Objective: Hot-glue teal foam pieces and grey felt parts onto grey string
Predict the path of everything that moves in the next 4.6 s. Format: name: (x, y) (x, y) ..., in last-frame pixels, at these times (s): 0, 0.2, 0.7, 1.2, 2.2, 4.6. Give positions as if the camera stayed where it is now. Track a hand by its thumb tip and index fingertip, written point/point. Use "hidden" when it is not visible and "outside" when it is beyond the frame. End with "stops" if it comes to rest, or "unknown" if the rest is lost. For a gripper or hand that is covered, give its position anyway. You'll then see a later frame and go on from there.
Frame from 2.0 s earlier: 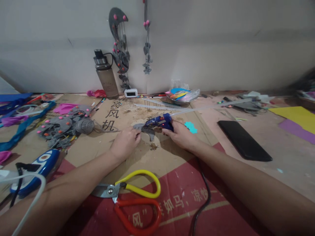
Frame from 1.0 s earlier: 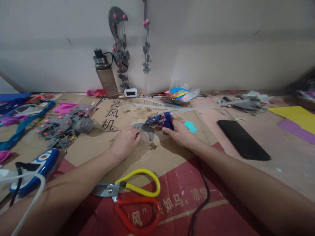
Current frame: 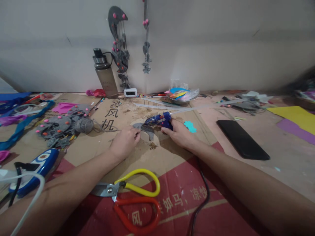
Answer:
left hand: (139, 134)/(140, 134) (139, 134)/(140, 133) (139, 134)/(140, 134) (139, 134)/(140, 133) (139, 133)/(140, 134) (129, 121)/(128, 121)
right hand: (162, 128)/(163, 124) (161, 128)/(161, 124) (162, 128)/(163, 124) (162, 128)/(161, 124) (162, 129)/(162, 125) (114, 211)/(112, 228)

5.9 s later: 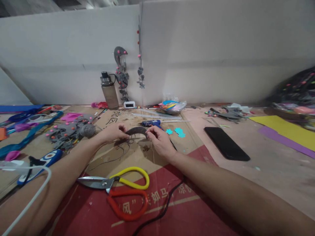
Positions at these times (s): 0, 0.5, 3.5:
grey felt crescent: (137, 130) (125, 108) hidden
red and yellow scissors: (121, 187) (121, 187) (142, 143)
left hand: (130, 137)/(126, 134) (117, 118)/(115, 115) (140, 139)/(150, 139)
right hand: (148, 132)/(146, 134) (148, 133)/(146, 132) (143, 147)/(143, 139)

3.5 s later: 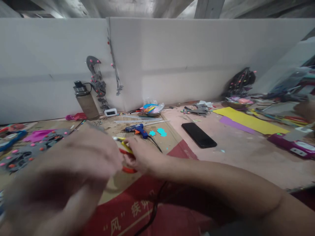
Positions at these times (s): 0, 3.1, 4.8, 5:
red and yellow scissors: (125, 152) (173, 139) stops
loose grey string: (92, 178) (92, 178) (102, 158) (105, 160)
left hand: (114, 149)/(121, 148) (88, 145)/(84, 144) unknown
right hand: (127, 156)/(126, 148) (86, 232)/outside (112, 149)/(109, 151) (112, 156)/(107, 159)

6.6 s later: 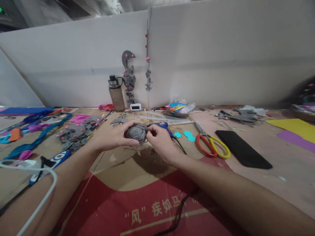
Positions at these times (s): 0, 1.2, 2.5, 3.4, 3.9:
grey yarn ball: (136, 134) hidden (92, 126) stops
loose grey string: hidden (115, 157) (116, 156) (129, 156) (132, 156)
left hand: (140, 143)/(144, 127) (111, 119)/(111, 116) (128, 127)/(124, 133) (152, 124)/(153, 130) (146, 124)/(144, 128)
right hand: (148, 133)/(146, 135) (136, 156)/(132, 154) (158, 108)/(154, 114) (147, 128)/(143, 135) (156, 136)/(153, 139)

